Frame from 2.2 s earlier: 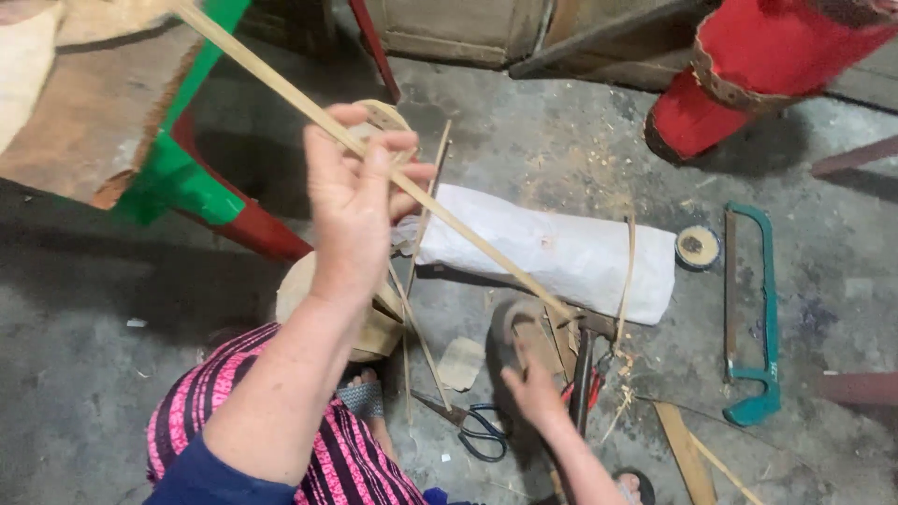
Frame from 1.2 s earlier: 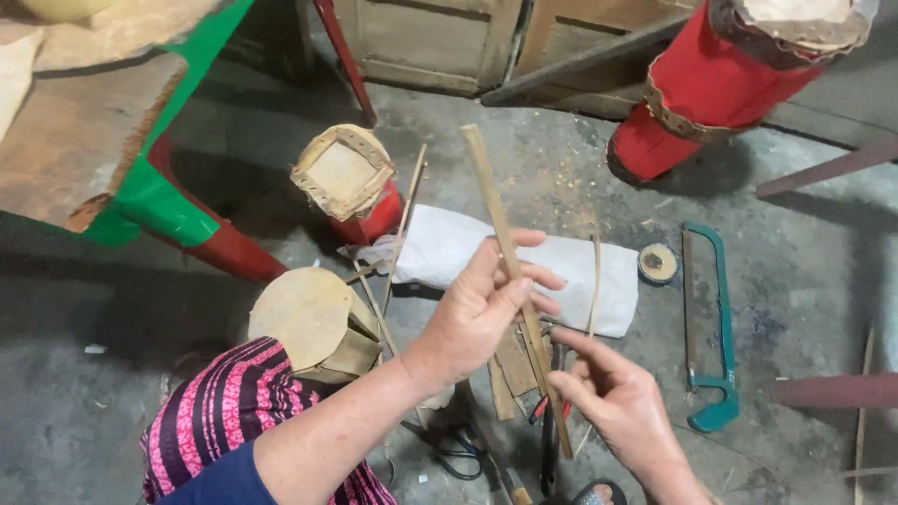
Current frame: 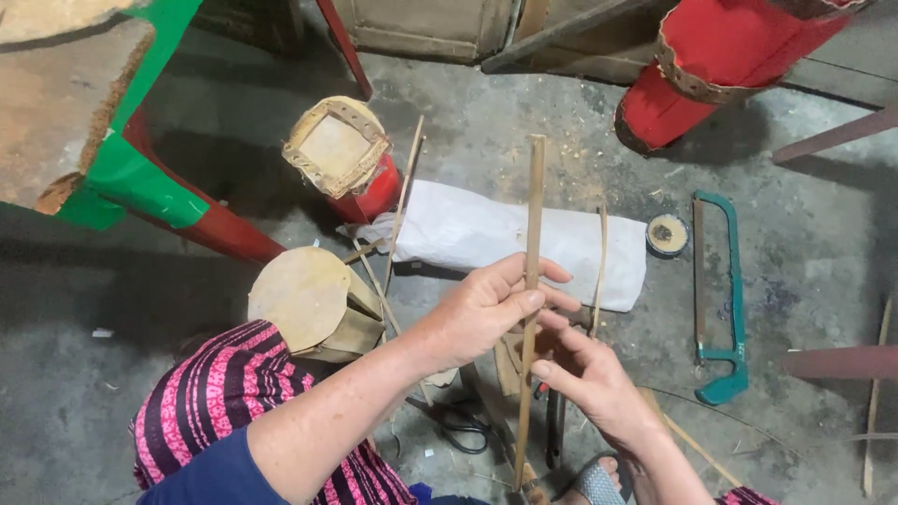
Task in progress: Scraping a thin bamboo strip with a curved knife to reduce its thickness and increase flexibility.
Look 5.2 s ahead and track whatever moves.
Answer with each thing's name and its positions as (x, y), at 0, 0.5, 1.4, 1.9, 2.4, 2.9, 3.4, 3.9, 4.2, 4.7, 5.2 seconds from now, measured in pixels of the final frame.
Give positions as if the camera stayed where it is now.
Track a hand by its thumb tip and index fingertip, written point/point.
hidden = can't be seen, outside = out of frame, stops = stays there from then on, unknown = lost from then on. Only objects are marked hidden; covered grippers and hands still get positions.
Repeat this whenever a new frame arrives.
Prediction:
thin bamboo strip: (530, 311) (532, 317) (609, 302) (536, 239) (414, 242) (502, 331) (513, 328) (485, 332) (496, 331) (494, 331) (471, 339)
curved knife with wooden handle: (498, 421) (498, 421) (498, 421) (498, 421) (532, 333) (478, 387) (491, 380) (529, 361) (484, 392) (540, 356) (544, 355)
left hand: (544, 293)/(566, 284) (548, 299)/(569, 287) (564, 366)/(550, 294) (466, 299)/(476, 310) (373, 265)/(392, 280) (455, 343)/(434, 365) (456, 344)/(470, 358) (450, 342)/(454, 366) (463, 342)/(434, 366) (459, 343)/(472, 360) (452, 342)/(454, 366)
right hand: (534, 362)/(527, 311) (585, 325)/(568, 304) (577, 328)/(568, 322) (475, 378)/(497, 364) (517, 338)/(530, 289) (474, 405)/(497, 321) (491, 405)/(510, 325) (532, 385)/(544, 312) (483, 411)/(502, 331) (536, 384)/(556, 305) (542, 373)/(563, 301)

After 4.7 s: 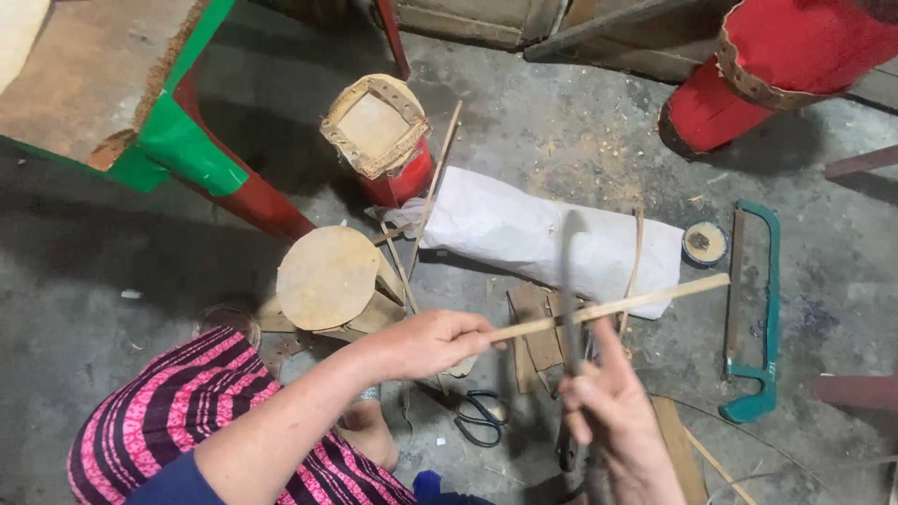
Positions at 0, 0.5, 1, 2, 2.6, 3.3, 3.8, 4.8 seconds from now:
thin bamboo strip: (526, 328) (502, 334) (454, 335) (515, 328) (517, 321) (517, 326) (490, 324) (444, 326)
curved knife with wooden handle: (572, 358) (577, 356) (602, 356) (643, 348) (565, 359) (521, 372) (596, 356) (544, 367)
left hand: (489, 338)/(501, 355) (483, 335)/(482, 360) (495, 336)/(510, 328) (483, 333)/(489, 333) (489, 329)/(498, 345) (494, 331)/(497, 343) (485, 327)/(493, 337) (511, 327)/(512, 331)
right hand: (568, 386)/(590, 306) (574, 375)/(597, 302) (601, 375)/(618, 300) (637, 368)/(639, 306) (560, 384)/(584, 306) (515, 397)/(534, 315) (589, 381)/(613, 311) (541, 387)/(554, 316)

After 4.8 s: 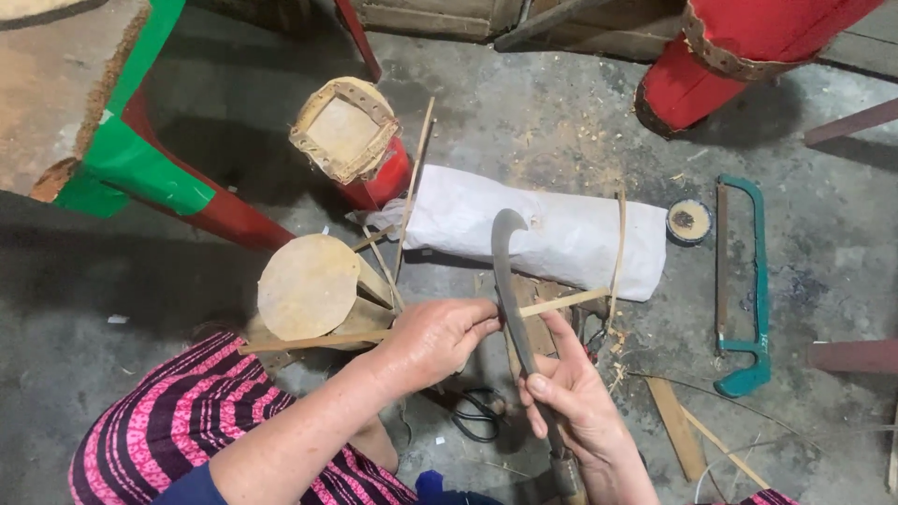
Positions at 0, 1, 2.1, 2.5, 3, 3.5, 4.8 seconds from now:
thin bamboo strip: (428, 327) (429, 330) (442, 261) (451, 255) (610, 325) (517, 314) (489, 319)
curved knife with wooden handle: (528, 361) (619, 386) (621, 344) (558, 349) (573, 350) (495, 365) (523, 353)
left hand: (495, 322)/(497, 326) (494, 321)/(495, 339) (470, 259)/(476, 262) (465, 265)/(463, 259) (508, 328)/(507, 351) (472, 323)/(469, 344) (450, 326)/(467, 332)
right hand: (527, 381)/(539, 309) (594, 363)/(629, 293) (617, 372)/(621, 308) (555, 378)/(544, 327) (572, 358)/(560, 318) (487, 386)/(505, 305) (517, 376)/(529, 310)

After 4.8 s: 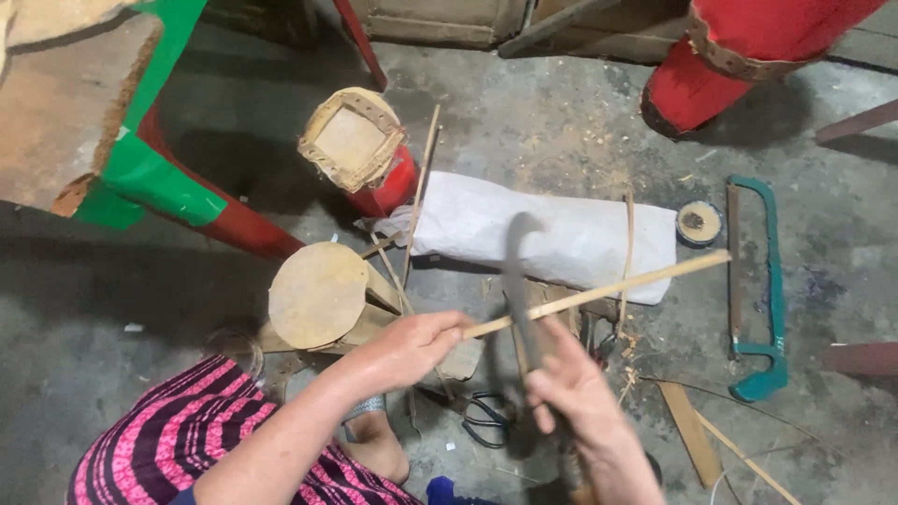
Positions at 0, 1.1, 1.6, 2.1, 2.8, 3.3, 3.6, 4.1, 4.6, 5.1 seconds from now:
thin bamboo strip: (498, 324) (513, 331) (510, 333) (503, 329) (469, 332) (443, 337) (443, 340) (422, 332) (440, 338) (397, 331)
curved knife with wooden handle: (533, 358) (508, 370) (506, 376) (504, 375) (589, 346) (515, 370) (547, 356) (570, 352) (588, 353) (654, 350)
left hand: (460, 331)/(476, 338) (478, 334)/(489, 350) (475, 335)/(490, 346) (472, 332)/(491, 336) (462, 331)/(467, 356) (483, 335)/(483, 335) (497, 335)/(492, 333) (483, 324)/(475, 329) (494, 338)/(491, 342) (455, 320)/(454, 328)
right hand: (528, 381)/(539, 315) (495, 401)/(522, 309) (496, 401)/(514, 318) (497, 403)/(512, 319) (586, 361)/(594, 305) (506, 391)/(523, 326) (540, 381)/(556, 322) (564, 380)/(580, 309) (579, 370)/(595, 302) (645, 364)/(645, 314)

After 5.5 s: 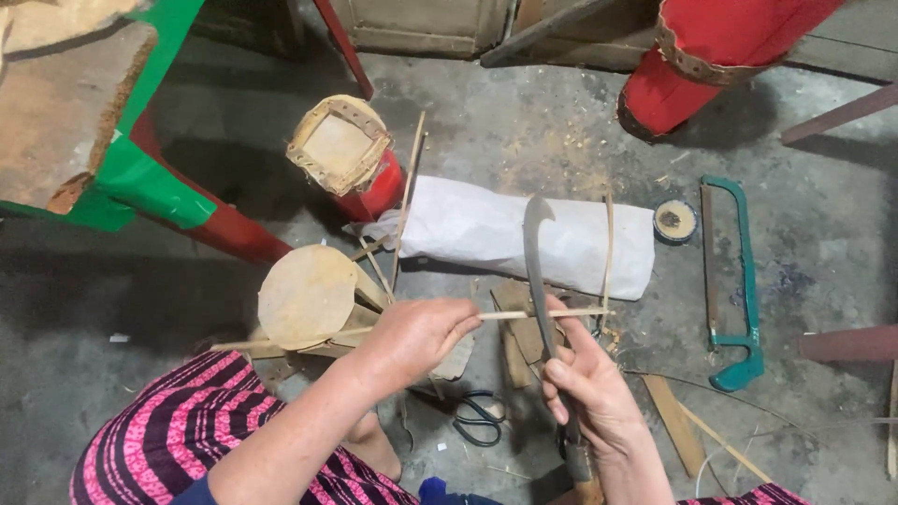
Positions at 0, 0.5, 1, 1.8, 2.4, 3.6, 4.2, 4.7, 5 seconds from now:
thin bamboo strip: (414, 325) (387, 340) (398, 343) (409, 344) (488, 314) (445, 333) (391, 321) (327, 297) (374, 176)
curved knife with wooden handle: (549, 344) (537, 351) (547, 346) (548, 347) (558, 344) (510, 355) (614, 342) (587, 352) (497, 403)
left hand: (477, 322)/(461, 335) (485, 329)/(476, 330) (484, 332)/(479, 335) (493, 341)/(496, 329) (448, 330)/(462, 333) (473, 327)/(483, 330) (431, 320)/(440, 333) (389, 285)/(400, 295) (367, 206)/(388, 191)
right hand: (542, 365)/(544, 299) (529, 360)/(573, 291) (534, 362)/(566, 292) (540, 365)/(537, 316) (545, 365)/(557, 304) (498, 377)/(515, 303) (602, 345)/(604, 303) (575, 339)/(587, 298) (470, 386)/(481, 349)

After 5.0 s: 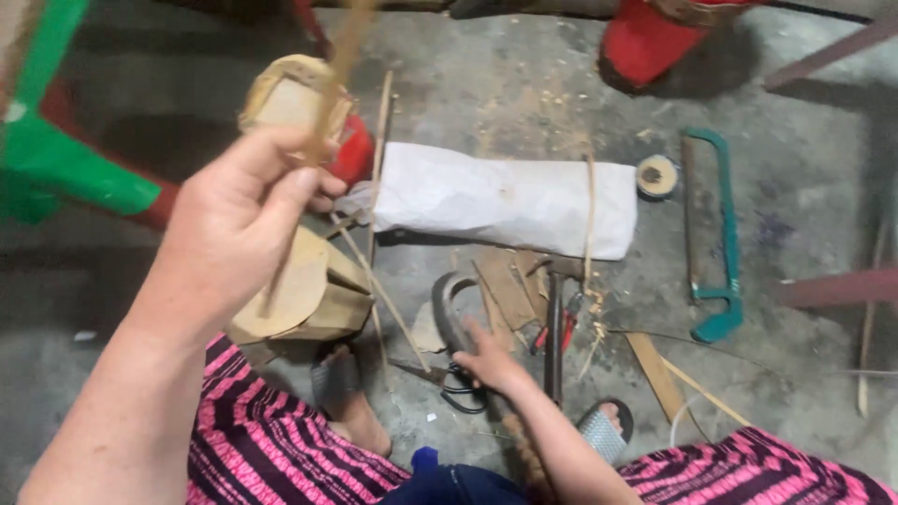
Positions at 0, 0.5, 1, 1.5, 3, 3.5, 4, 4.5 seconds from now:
thin bamboo strip: (317, 140) (373, 157) (500, 235) (531, 370) (526, 323) (542, 263) (555, 208) (554, 192)
curved knife with wooden handle: (480, 372) (510, 378) stops
left hand: (313, 176)/(336, 156) (425, 195)/(436, 186) (392, 159)/(447, 167) (489, 242)/(465, 292) (532, 368)/(506, 380) (545, 360)/(514, 356) (510, 315)/(508, 341) (519, 310)/(516, 330)
right hand: (455, 356)/(464, 318) (470, 296)/(453, 270) (726, 268)/(703, 267) (634, 295)/(590, 279) (559, 376)/(562, 380) (557, 357)/(572, 362) (710, 280)/(700, 231) (606, 332)/(671, 239)

